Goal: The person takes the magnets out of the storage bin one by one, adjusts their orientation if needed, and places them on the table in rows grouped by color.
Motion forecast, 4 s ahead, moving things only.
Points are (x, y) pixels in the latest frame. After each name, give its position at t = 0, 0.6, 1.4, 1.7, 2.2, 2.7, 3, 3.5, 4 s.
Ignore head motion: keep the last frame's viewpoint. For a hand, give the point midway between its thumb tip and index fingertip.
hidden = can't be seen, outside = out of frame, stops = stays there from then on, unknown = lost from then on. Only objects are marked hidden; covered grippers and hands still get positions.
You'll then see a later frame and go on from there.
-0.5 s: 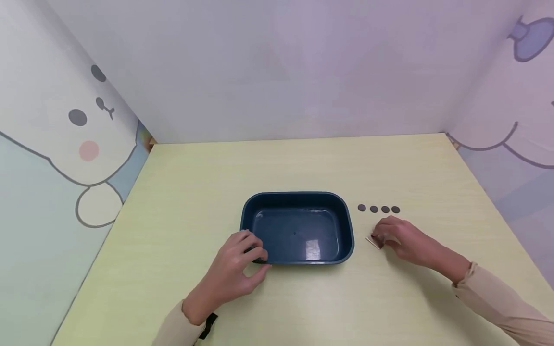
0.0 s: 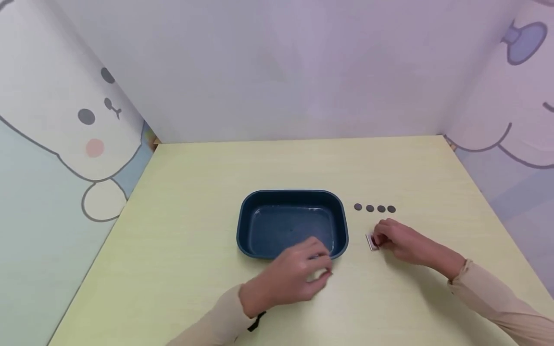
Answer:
silver rectangular magnet: (375, 241) (378, 243) (389, 258) (392, 264) (391, 247) (401, 236) (410, 237) (404, 239) hidden
silver rectangular magnet: (370, 242) (375, 246) hidden hidden hidden hidden hidden (365, 229) hidden
left hand: (333, 279) (377, 276) (386, 259) (388, 266) (381, 263) (379, 258) (379, 251) (378, 249) unknown
right hand: (384, 246) (388, 249) (395, 253) (395, 254) (394, 247) (402, 241) (409, 242) (409, 246) unknown

